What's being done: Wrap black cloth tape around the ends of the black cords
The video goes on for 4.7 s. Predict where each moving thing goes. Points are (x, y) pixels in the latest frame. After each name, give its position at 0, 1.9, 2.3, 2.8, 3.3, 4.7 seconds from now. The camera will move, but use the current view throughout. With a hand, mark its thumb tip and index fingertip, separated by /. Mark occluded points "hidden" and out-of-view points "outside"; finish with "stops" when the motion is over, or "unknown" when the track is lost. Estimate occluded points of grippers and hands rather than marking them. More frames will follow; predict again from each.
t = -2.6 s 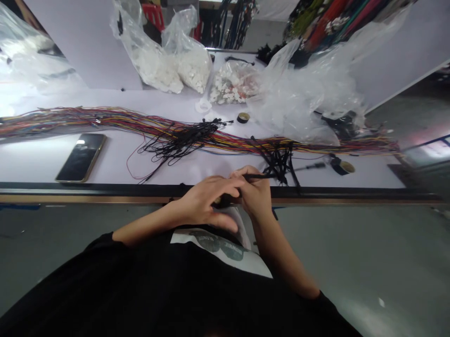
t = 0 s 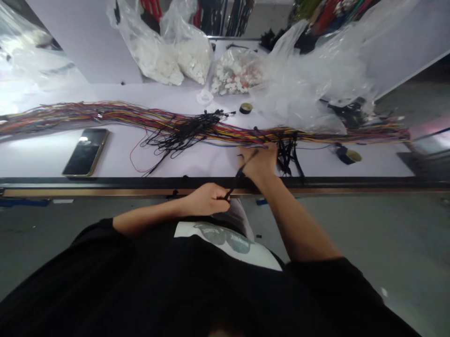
black cloth tape roll: (247, 161) (240, 153) (240, 153) (240, 153) (238, 154) (229, 145)
black cord with connector: hidden hidden (174, 125) (217, 168) (210, 156) (223, 165)
left hand: (224, 197)/(220, 199) (169, 125)/(167, 126) (178, 127)/(174, 120) (215, 171)/(216, 172) (211, 160)/(207, 159) (230, 166)/(218, 160)
right hand: (238, 157)/(231, 156) (279, 156)/(285, 158) (260, 156)/(260, 157) (222, 161)/(219, 162) (242, 165)/(236, 159) (230, 163)/(220, 161)

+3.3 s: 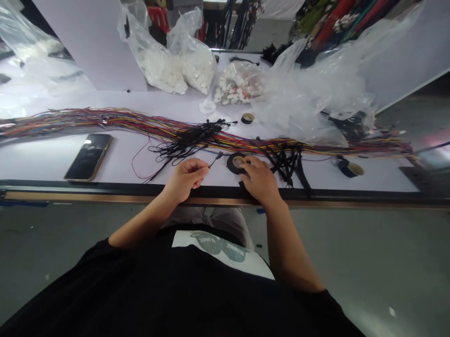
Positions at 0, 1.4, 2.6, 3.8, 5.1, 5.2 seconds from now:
black cloth tape roll: (238, 163) (229, 156) (213, 159) (208, 168) (208, 178) (216, 200)
black cord with connector: (210, 166) (223, 176) (221, 176) (223, 184) (238, 177) (239, 177)
left hand: (211, 170)/(207, 169) (229, 177)/(218, 170) (222, 166)/(219, 169) (221, 167)/(219, 175) (228, 199)/(221, 177) (224, 226)/(228, 187)
right hand: (242, 174)/(236, 167) (229, 173)/(219, 171) (223, 174)/(223, 177) (225, 180)/(225, 184) (230, 173)/(234, 179) (228, 173)/(233, 179)

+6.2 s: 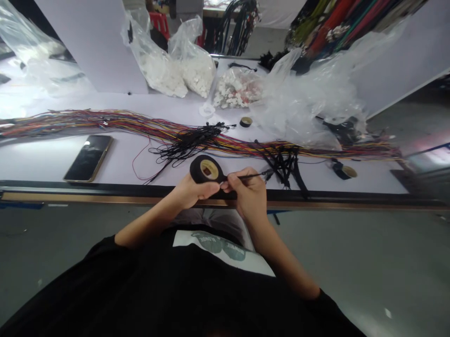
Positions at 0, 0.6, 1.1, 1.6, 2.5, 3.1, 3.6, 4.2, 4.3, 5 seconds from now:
black cloth tape roll: (207, 170) (215, 166) (210, 197) (217, 174) (212, 185) (221, 169) (221, 163) (216, 168) (217, 175) (223, 174)
black cord with connector: (236, 178) (231, 181) (240, 175) (236, 180) (246, 176) (255, 178) (262, 177) (260, 178) (262, 176) (257, 177)
left hand: (224, 184)/(215, 184) (220, 181)/(220, 182) (222, 223)/(220, 184) (220, 179)/(222, 182) (231, 210)/(221, 177) (221, 182)/(218, 186) (217, 182)/(219, 183) (224, 175)/(223, 173) (229, 193)/(224, 170) (228, 180)/(224, 181)

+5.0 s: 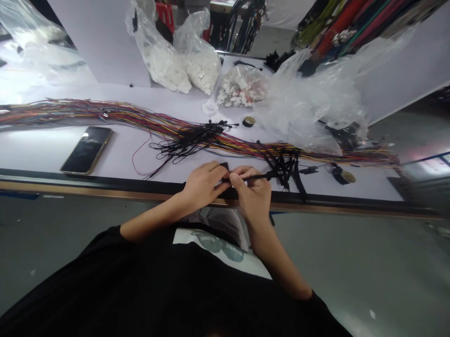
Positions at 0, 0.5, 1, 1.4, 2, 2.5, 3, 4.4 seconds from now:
black cloth tape roll: (224, 172) (230, 178) (232, 177) (227, 175) (226, 173) (225, 178) (226, 175) (240, 171)
black cord with connector: (258, 177) (243, 143) (229, 144) (220, 150) (209, 158) (215, 156) (225, 153) (241, 158)
left hand: (228, 179)/(225, 180) (223, 172)/(218, 177) (224, 174)/(218, 173) (215, 170)/(215, 176) (214, 179)/(215, 179) (214, 178)/(214, 175) (217, 180)/(215, 178) (220, 184)/(213, 192)
right hand: (230, 173)/(236, 181) (224, 178)/(220, 170) (224, 175)/(219, 162) (220, 175)/(216, 162) (222, 179)/(211, 164) (219, 176)/(214, 175) (219, 177)/(218, 180) (225, 176)/(221, 170)

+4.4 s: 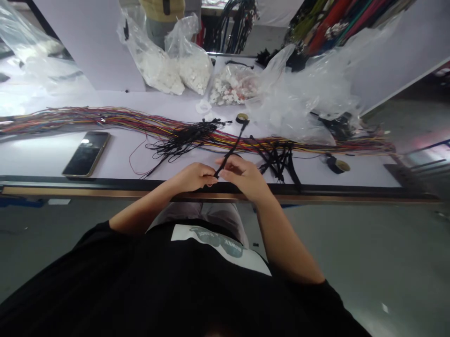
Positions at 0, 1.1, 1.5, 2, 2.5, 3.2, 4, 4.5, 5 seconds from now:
black cloth tape roll: (233, 169) (233, 169) (225, 160) (214, 162) (218, 169) (233, 172) (224, 169) (216, 149) (219, 161)
black cord with connector: (231, 152) (294, 163) stops
black cord with connector: hidden hidden (185, 129) (196, 159) (214, 164) (216, 161) (220, 167) (221, 174) (220, 168)
left hand: (215, 179)/(208, 187) (186, 146)/(187, 150) (183, 127)/(185, 131) (206, 155)/(210, 154) (214, 167)/(219, 164) (214, 167)/(216, 159) (221, 166)/(216, 170) (223, 175)/(213, 176) (222, 174)/(219, 169)
right hand: (218, 171)/(215, 166) (252, 161)/(253, 156) (228, 172)/(226, 164) (222, 171)/(218, 169) (220, 176)/(215, 174) (230, 170)/(224, 172) (222, 171)/(218, 163) (227, 169)/(217, 157) (225, 167)/(221, 166)

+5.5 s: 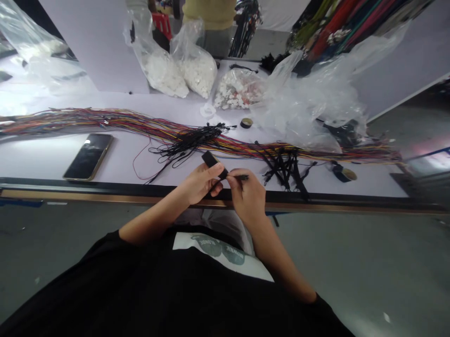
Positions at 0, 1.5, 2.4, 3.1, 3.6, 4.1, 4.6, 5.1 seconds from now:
black cloth tape roll: (214, 166) (219, 202) (214, 168) (222, 163) (213, 190) (218, 168) (214, 175) (230, 198)
black cord with connector: (224, 179) (231, 179) (229, 183) (237, 182) (238, 179) (238, 182) (238, 187) (252, 188)
left hand: (226, 164)/(223, 169) (219, 228)/(227, 191) (224, 169)/(220, 176) (225, 181)/(217, 179) (226, 213)/(221, 180) (223, 180)/(220, 175) (220, 169)/(223, 186) (226, 225)/(224, 196)
right hand: (229, 175)/(227, 176) (231, 173)/(233, 182) (228, 177)/(231, 182) (228, 177)/(229, 179) (230, 173)/(235, 181) (226, 177)/(227, 177) (227, 184)/(227, 187) (235, 180)/(234, 186)

